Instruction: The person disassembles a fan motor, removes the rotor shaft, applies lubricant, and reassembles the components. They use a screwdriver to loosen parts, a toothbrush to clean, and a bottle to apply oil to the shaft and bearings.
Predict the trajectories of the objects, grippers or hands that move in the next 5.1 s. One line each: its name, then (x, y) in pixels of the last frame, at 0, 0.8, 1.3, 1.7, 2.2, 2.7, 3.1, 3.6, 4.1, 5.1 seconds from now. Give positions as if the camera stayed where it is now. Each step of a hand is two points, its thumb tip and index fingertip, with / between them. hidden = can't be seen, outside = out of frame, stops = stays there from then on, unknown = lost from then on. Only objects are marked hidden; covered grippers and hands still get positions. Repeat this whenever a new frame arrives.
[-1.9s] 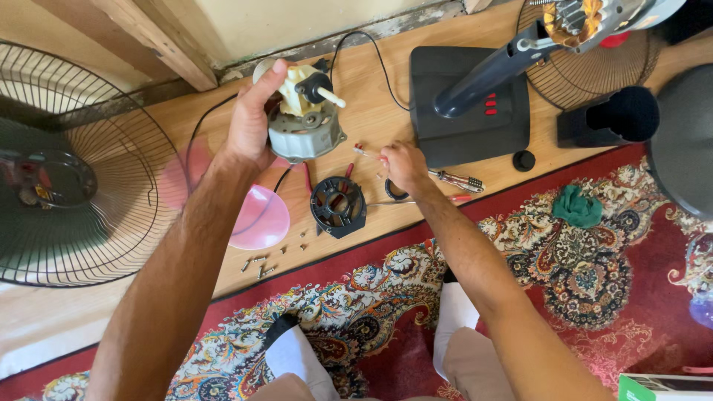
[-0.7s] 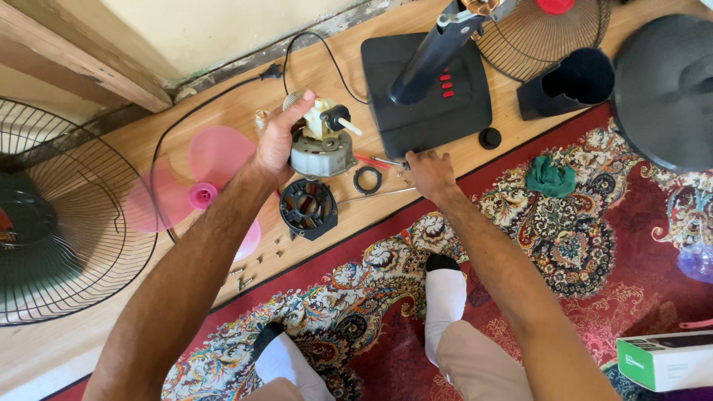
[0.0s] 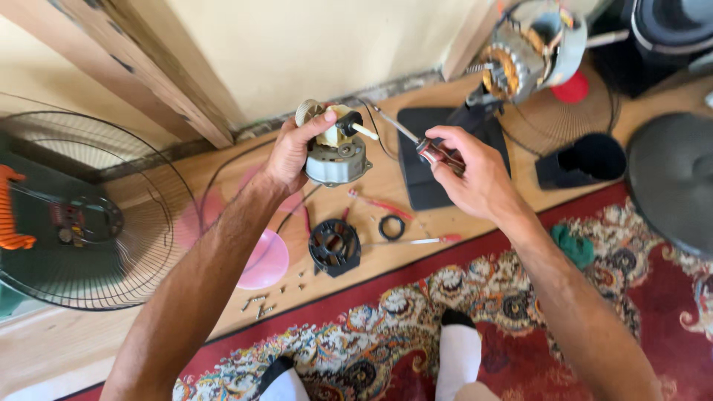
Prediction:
grey metal motor housing with cream gearbox: (334, 153) (284, 124) (276, 123) (279, 118) (278, 117) (274, 120) (269, 121) (272, 123) (274, 123) (299, 137)
screwdriver with stars-and-stripes handle: (429, 148) (284, 231) (279, 239) (261, 268) (252, 258) (282, 265) (258, 297) (218, 316) (186, 303) (260, 232)
small black gearbox cover: (350, 124) (296, 85) (290, 82) (289, 78) (286, 73) (290, 81) (279, 81) (283, 85) (283, 84) (310, 106)
white plastic gear shaft: (365, 133) (318, 97) (312, 93) (311, 89) (309, 83) (311, 95) (304, 94) (305, 98) (307, 97) hidden
left hand: (329, 115)/(341, 112) (280, 88)/(274, 70) (274, 85)/(269, 67) (273, 80)/(267, 65) (266, 75)/(265, 61) (280, 89)/(265, 62) (263, 90)/(254, 59) (268, 86)/(262, 65) (272, 83)/(267, 73) (299, 94)/(297, 100)
right hand: (436, 166)/(432, 136) (392, 156)/(371, 124) (396, 154)/(368, 121) (388, 158)/(362, 120) (387, 156)/(365, 116) (400, 153)/(375, 124) (403, 144)/(358, 134) (384, 164)/(359, 134) (365, 167)/(349, 131) (380, 140)/(392, 117)

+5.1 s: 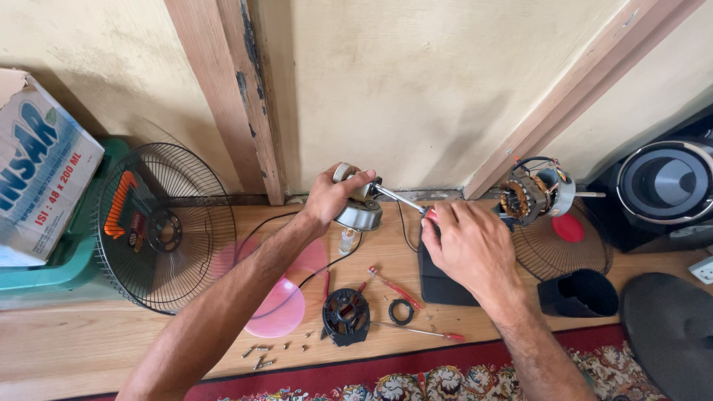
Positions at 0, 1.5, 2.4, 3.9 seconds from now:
grey metal motor housing with cream gearbox: (359, 205) (380, 213) stops
screwdriver with stars-and-stripes handle: (428, 213) (442, 206) (425, 205) (423, 203)
small black gearbox cover: (374, 186) (395, 194) hidden hidden
left hand: (371, 175)/(364, 179) (388, 178)/(387, 187) (397, 186)/(387, 191) (393, 182)/(387, 186)
right hand: (427, 221)/(439, 206) (433, 208)/(442, 200) (403, 203)/(409, 191) (403, 201)/(411, 186)

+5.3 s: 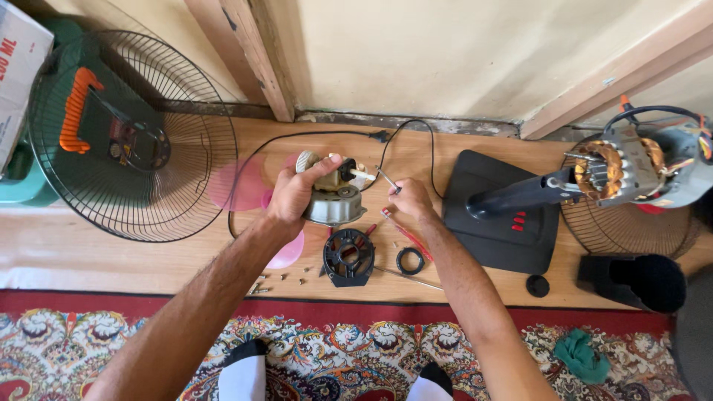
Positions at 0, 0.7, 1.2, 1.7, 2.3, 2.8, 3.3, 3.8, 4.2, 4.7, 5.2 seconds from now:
grey metal motor housing with cream gearbox: (333, 197) (364, 206) (368, 183) (387, 181) (362, 167) (346, 148) stops
screwdriver with stars-and-stripes handle: (396, 189) (433, 159) (431, 199) (451, 175) (437, 188) (411, 212) (413, 213) (402, 203) (402, 206) (410, 201) (415, 207)
small black gearbox cover: (346, 169) (374, 178) (362, 150) (370, 174) (342, 174) (336, 170) (337, 168) hidden hidden hidden hidden
white plastic gear shaft: (363, 175) (391, 184) (381, 152) (384, 182) (353, 180) (353, 184) (353, 182) hidden hidden hidden hidden
left hand: (336, 157)/(335, 161) (348, 161)/(362, 169) (320, 147)/(341, 139) (335, 162)/(361, 148) (356, 185)/(340, 151) (352, 183)/(333, 148) (348, 184)/(331, 148) (346, 188)/(342, 156) (347, 182)/(340, 150) (352, 185)/(347, 153) (352, 188)/(348, 159)
right hand: (383, 194)/(383, 190) (408, 156)/(404, 155) (411, 185)/(388, 160) (418, 169)/(404, 142) (403, 196)/(394, 152) (399, 214)/(373, 175) (402, 213)/(374, 170) (401, 207)/(387, 175) (392, 193)/(377, 200) (392, 202)/(396, 193) (384, 204)/(394, 188)

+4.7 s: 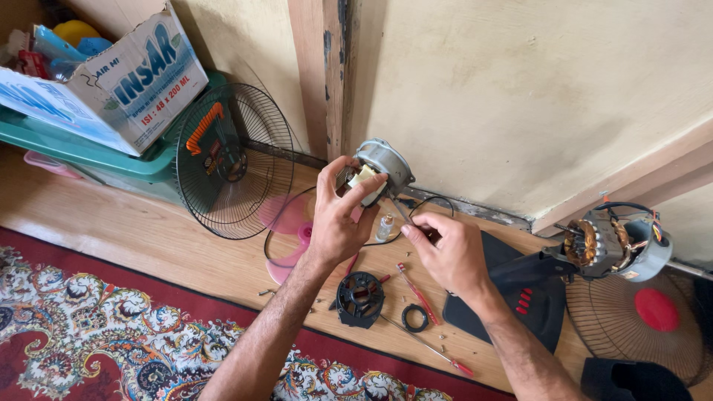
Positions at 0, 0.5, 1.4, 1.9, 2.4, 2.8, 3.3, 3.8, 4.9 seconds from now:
grey metal motor housing with cream gearbox: (378, 172) (378, 174) (375, 179) (380, 184) (378, 185) (377, 185) (381, 192) (377, 201) (372, 240)
left hand: (377, 207)/(381, 178) (377, 209)/(382, 181) (373, 214)/(377, 185) (376, 220)/(386, 194) (374, 220)/(384, 194) (373, 220)/(384, 195) (379, 227)/(388, 201) (378, 228)/(377, 201) (364, 250)/(357, 235)
right hand: (405, 229)/(410, 224) (400, 223)/(410, 214) (398, 216)/(413, 216) (394, 209)/(394, 207) (395, 209)/(395, 204) (391, 214)/(394, 203) (393, 221)/(399, 216) (397, 224)/(401, 222) (396, 246)/(398, 243)

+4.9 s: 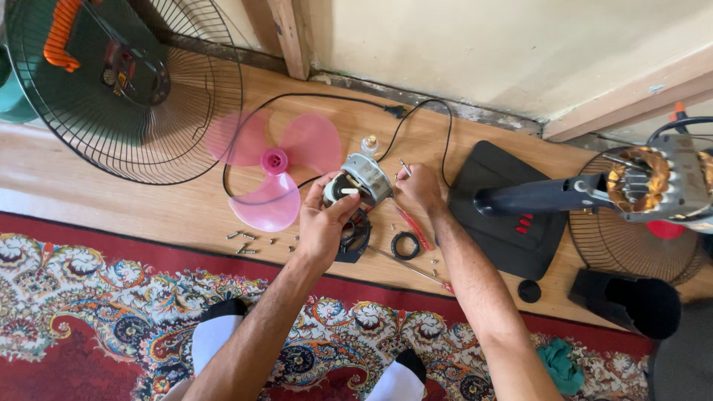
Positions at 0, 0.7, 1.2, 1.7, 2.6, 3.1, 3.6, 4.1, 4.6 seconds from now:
grey metal motor housing with cream gearbox: (361, 182) (368, 176) (368, 168) (367, 167) (371, 176) (371, 175) (374, 173) (371, 173) (378, 177)
screwdriver with stars-and-stripes handle: (408, 170) (439, 159) (411, 198) (410, 197) (436, 168) (415, 174) (436, 160) (402, 176) (438, 171)
small black gearbox cover: (343, 187) (348, 187) (358, 187) (354, 188) (417, 158) (408, 173) (403, 178) stops
white plastic gear shaft: (350, 192) (358, 187) (369, 183) hidden hidden hidden hidden (374, 183) (386, 179)
left hand: (352, 197)/(342, 177) (328, 183)/(346, 171) (337, 183)/(350, 169) (336, 180)/(349, 168) (334, 178)/(349, 170) (333, 180)/(353, 168) (337, 179)/(352, 169) (352, 184)/(362, 171) (347, 185)/(360, 173)
right hand: (391, 178)/(394, 174) (399, 170)/(399, 144) (362, 212)/(347, 168) (363, 207)/(350, 166) (409, 172)/(420, 142) (405, 179)/(408, 161) (413, 162)/(427, 150) (371, 188)/(381, 175) (402, 178)/(406, 165)

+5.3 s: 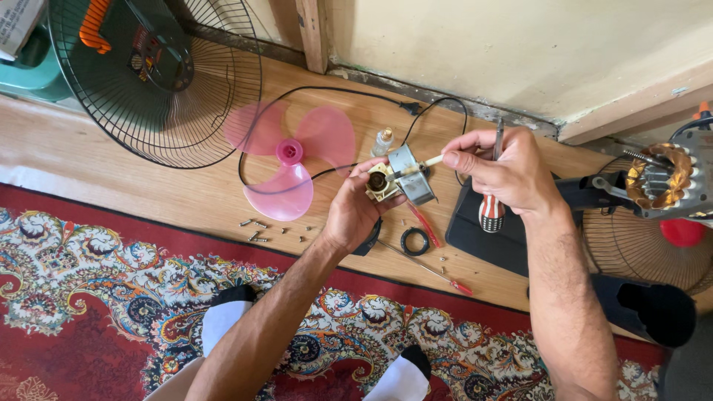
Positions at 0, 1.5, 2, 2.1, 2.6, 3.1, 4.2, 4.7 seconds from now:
grey metal motor housing with cream gearbox: (401, 178) (352, 175) (376, 172) (376, 173) (376, 173) (377, 181) stops
screwdriver with stars-and-stripes handle: (494, 184) (472, 184) (470, 191) (470, 191) (470, 191) (469, 191) stops
white plastic gear shaft: (423, 165) (409, 159) (411, 164) (412, 164) (413, 163) (414, 163) (420, 167) (419, 168)
left hand: (364, 172)/(384, 161) (322, 169)/(317, 169) (357, 167)/(357, 164) (358, 168)/(358, 165) (357, 164)/(360, 162) (358, 170)/(362, 162) (349, 164)/(348, 157) (345, 156)/(344, 155)
right hand: (450, 157)/(448, 154) (436, 152)/(435, 154) (435, 159)/(434, 160) (435, 159)/(434, 159) (437, 158)/(435, 159) (438, 159)/(435, 159) (444, 164)/(443, 163) (442, 164)/(441, 166)

